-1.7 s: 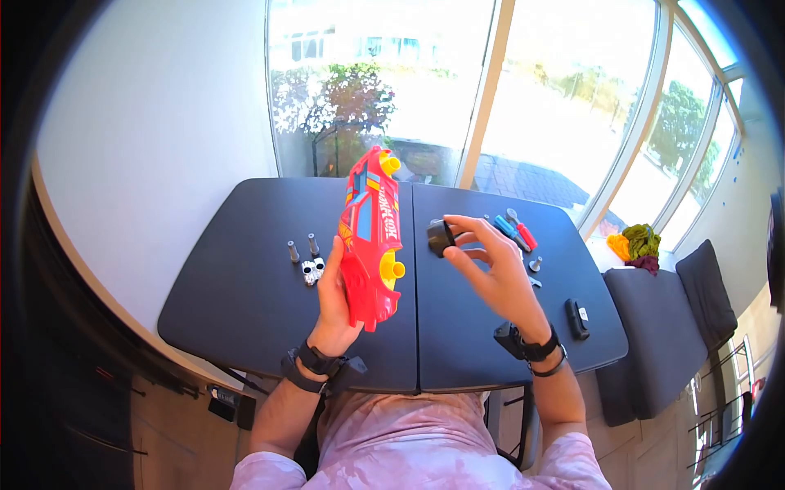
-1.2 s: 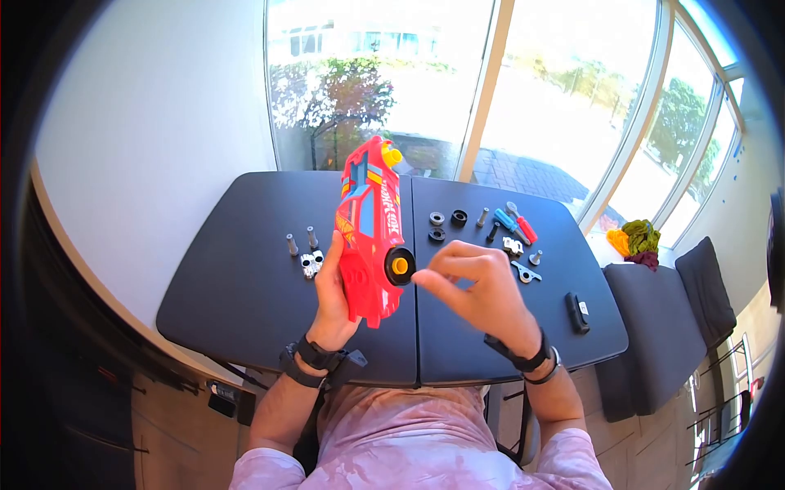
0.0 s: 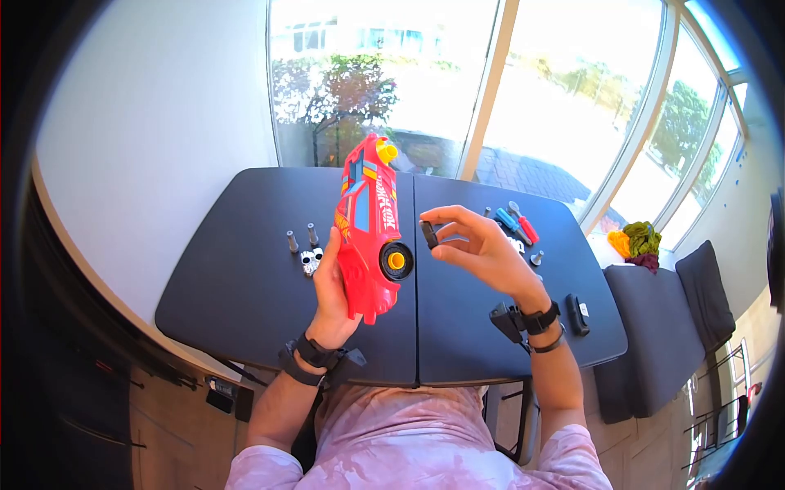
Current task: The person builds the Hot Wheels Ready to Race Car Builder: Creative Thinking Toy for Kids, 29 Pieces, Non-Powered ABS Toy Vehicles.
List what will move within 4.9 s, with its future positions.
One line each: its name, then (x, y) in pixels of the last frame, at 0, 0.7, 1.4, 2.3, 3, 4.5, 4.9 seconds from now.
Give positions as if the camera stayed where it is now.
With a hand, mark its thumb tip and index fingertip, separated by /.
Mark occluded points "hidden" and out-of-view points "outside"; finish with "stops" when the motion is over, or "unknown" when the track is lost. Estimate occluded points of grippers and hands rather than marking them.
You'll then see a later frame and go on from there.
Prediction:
black wheel rim ring: (429, 234) (401, 264) stops
black toy screw: (494, 233) (494, 233) (494, 233) (490, 232) (417, 254) (400, 261) (403, 262)
right hand: (435, 254)/(423, 218) (411, 288)/(393, 247) (410, 285)/(404, 261) (495, 229)/(490, 227) (422, 263)/(433, 251) (432, 276)/(417, 255) (419, 272)/(414, 253)

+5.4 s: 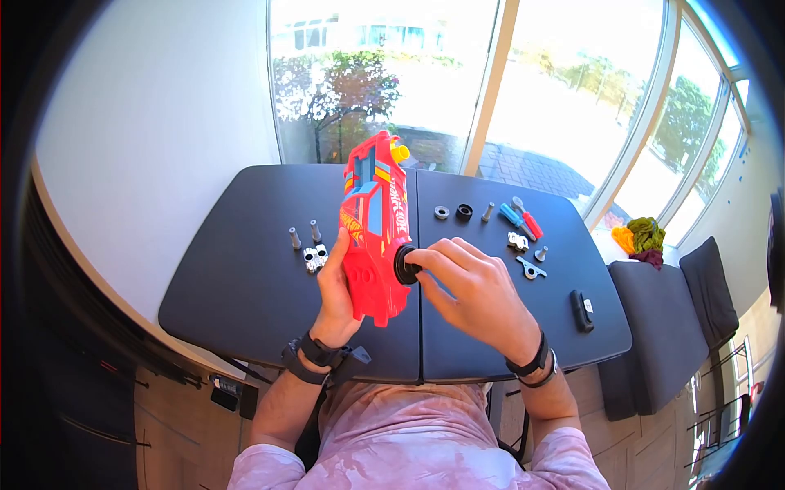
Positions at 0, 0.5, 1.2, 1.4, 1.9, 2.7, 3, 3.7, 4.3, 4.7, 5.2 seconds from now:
black toy wheel: (464, 212) (464, 212) (464, 212) (464, 212) (448, 185) (408, 154) (407, 152) (410, 152) (407, 152) (411, 154) (400, 150)
gray wheel rim ring: (442, 212) (442, 212) (442, 212) (442, 212) (442, 212) (442, 212) (441, 212) (436, 146) (412, 154) (414, 154) (402, 152)
right hand: (420, 280)/(419, 262) (417, 281)/(421, 258) (470, 204)/(470, 191) (462, 218)/(464, 199) (449, 193)/(454, 176) (441, 163)/(446, 170) (449, 212)/(436, 195) (437, 165)/(434, 133) (425, 172)/(407, 140) (420, 169)/(410, 140) (439, 156)/(442, 161)

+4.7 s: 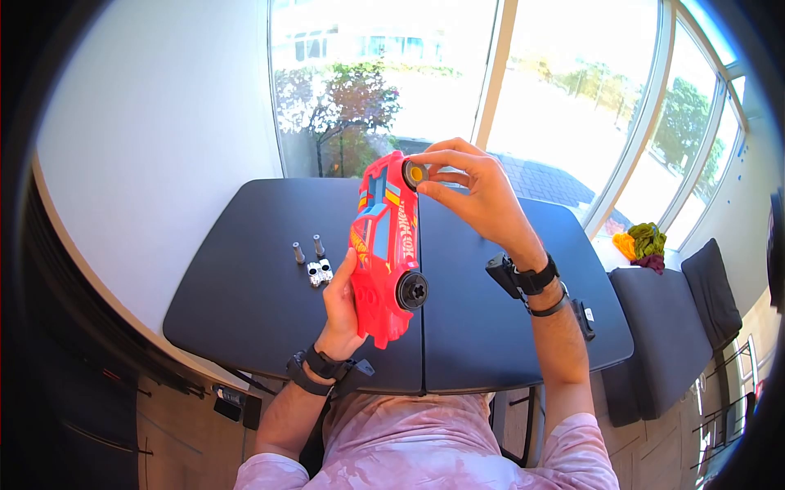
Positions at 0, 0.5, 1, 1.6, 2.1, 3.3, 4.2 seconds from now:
black toy wheel: (412, 174) (401, 169) (402, 170) (404, 170) (411, 173) (419, 180) (426, 184)
gray toy screw: (490, 225) (490, 225) (484, 229) (457, 147) (422, 167) (427, 177) hidden
right hand: (421, 186)/(411, 158) (439, 173)/(443, 177) (489, 224)/(485, 224) (457, 155)/(453, 144) (424, 174)/(432, 166) (426, 181)/(435, 171) (431, 187)/(451, 187)

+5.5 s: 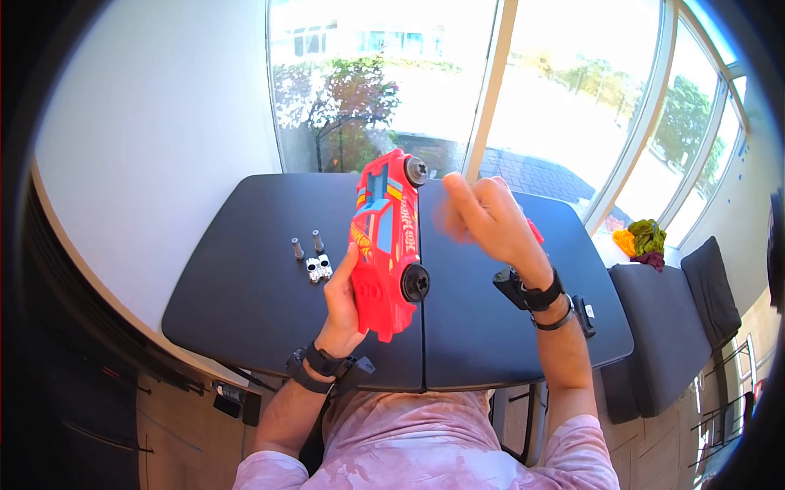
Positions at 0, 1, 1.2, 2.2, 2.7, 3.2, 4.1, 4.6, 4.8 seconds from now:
red toy car body: (386, 243) (443, 253) (446, 255) (445, 253) (446, 252) stops
chrome two-hole engine piece: (319, 267) (319, 267) (325, 268) (467, 288) stops
gray toy screw: (318, 241) (318, 241) (318, 241) (318, 241) (318, 241) (339, 244) (411, 252) (457, 284) (457, 287)
left hand: (348, 241)/(387, 233) (359, 254)/(354, 243) (322, 259)/(316, 252) (448, 301)/(440, 286) (450, 299)/(446, 283) (375, 244)/(376, 229) (409, 250)/(408, 238) (449, 297)/(447, 282) (451, 302)/(452, 284)
right hand: (441, 181)/(451, 222) (479, 273)/(457, 265) (481, 275)/(460, 265) (482, 276)/(462, 264) stops

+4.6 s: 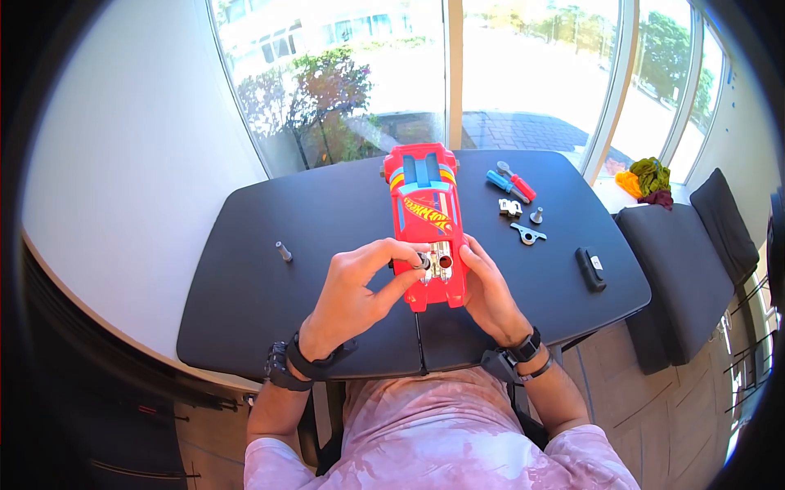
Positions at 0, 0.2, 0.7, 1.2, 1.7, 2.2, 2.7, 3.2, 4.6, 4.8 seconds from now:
gray toy screw: (283, 251) (283, 251) (283, 251) (283, 251) (283, 251) (283, 251) (283, 251) (283, 251) hidden (295, 240)
left hand: (422, 276)/(415, 260) (426, 280)/(420, 262) (422, 274)/(419, 255) (436, 288)/(436, 247) (431, 282)/(429, 238) (434, 281)/(429, 240) (421, 277)/(426, 243) (433, 286)/(427, 261) (281, 254)/(287, 250) (293, 244)/(295, 237)

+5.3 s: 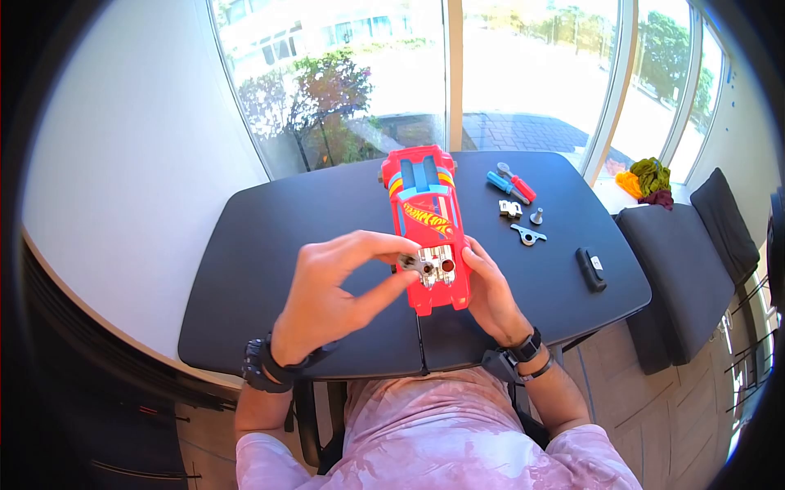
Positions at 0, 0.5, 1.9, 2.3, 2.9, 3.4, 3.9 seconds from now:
gray toy screw: (411, 262) (449, 263) (447, 269) stops
left hand: (408, 274)/(411, 247) (451, 283)/(457, 261) (449, 278)/(448, 262) (437, 275)/(444, 255) (443, 280)/(447, 254) (444, 285)/(441, 264) (445, 283)/(443, 264)

